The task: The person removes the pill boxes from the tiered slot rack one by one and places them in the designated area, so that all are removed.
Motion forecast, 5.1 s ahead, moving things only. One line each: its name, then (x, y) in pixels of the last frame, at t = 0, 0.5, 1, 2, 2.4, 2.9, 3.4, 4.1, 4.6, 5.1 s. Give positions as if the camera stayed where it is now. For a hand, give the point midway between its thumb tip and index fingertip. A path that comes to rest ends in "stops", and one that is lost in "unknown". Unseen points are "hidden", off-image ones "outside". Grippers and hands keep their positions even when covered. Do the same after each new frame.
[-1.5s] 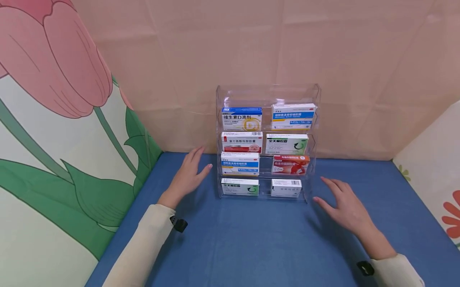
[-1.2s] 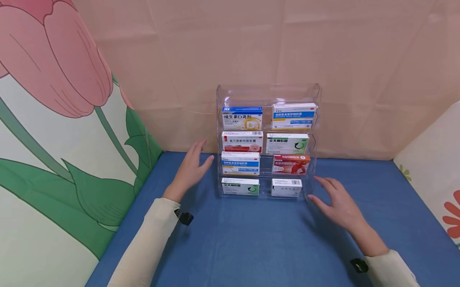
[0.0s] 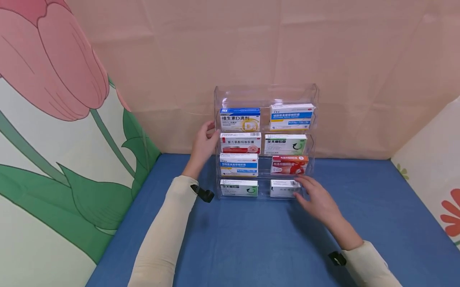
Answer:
small white pill box: (285, 189) (285, 189) (285, 189) (291, 181) (299, 183) (317, 188) (333, 194) (339, 201) (333, 200) (331, 198)
right hand: (291, 188) (289, 186) (286, 187) (296, 179) (308, 180) (324, 185) (339, 189) (341, 194) (334, 190) (334, 188)

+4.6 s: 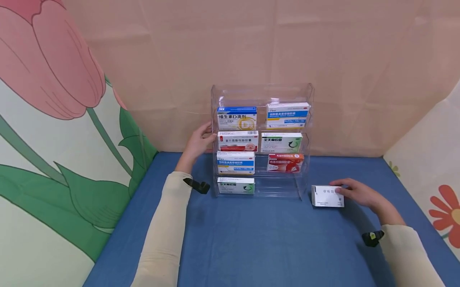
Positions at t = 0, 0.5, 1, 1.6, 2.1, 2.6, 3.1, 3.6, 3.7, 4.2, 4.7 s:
right hand: (328, 187) (329, 185) (316, 183) (293, 182) (274, 181) (260, 181) (251, 182) (246, 182) (245, 182) (241, 184) (241, 184)

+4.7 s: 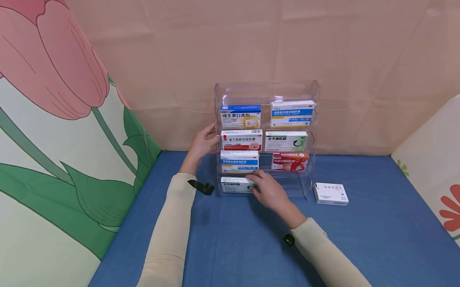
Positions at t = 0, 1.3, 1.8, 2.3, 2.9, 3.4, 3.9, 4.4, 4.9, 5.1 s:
white and green pill box: (239, 185) (259, 182) (282, 184) (304, 188) (329, 191) (351, 194) (367, 197) (378, 199) stops
right hand: (245, 184) (268, 179) (292, 180) (316, 183) (344, 187) (364, 189) (378, 192) (390, 192) stops

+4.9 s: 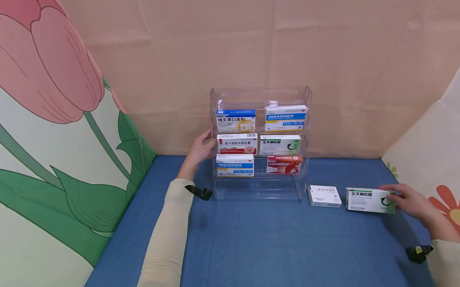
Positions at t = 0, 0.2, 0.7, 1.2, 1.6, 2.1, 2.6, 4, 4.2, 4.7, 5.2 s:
right hand: (380, 193) (379, 192) (376, 191) (366, 182) (344, 174) (323, 168) (310, 162) (284, 160) (280, 160) (280, 162) (281, 164)

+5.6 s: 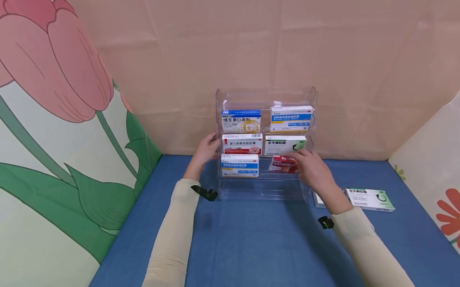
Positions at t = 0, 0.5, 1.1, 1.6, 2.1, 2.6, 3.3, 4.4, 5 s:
red pill box: (287, 163) (291, 157) (281, 170) (269, 183) (256, 194) (247, 205) (239, 215) stops
right hand: (287, 163) (294, 157) (285, 168) (270, 180) (256, 190) (246, 198) (237, 206) (242, 196) (252, 173)

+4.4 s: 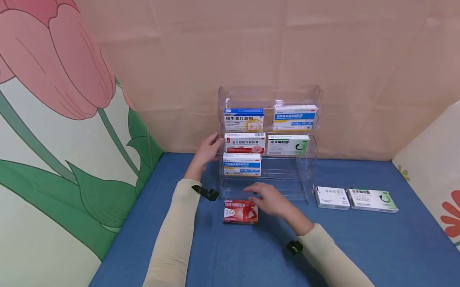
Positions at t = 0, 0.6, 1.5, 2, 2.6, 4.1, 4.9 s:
right hand: (243, 196) (255, 173) (253, 159) (251, 157) (250, 159) (247, 162) (252, 157)

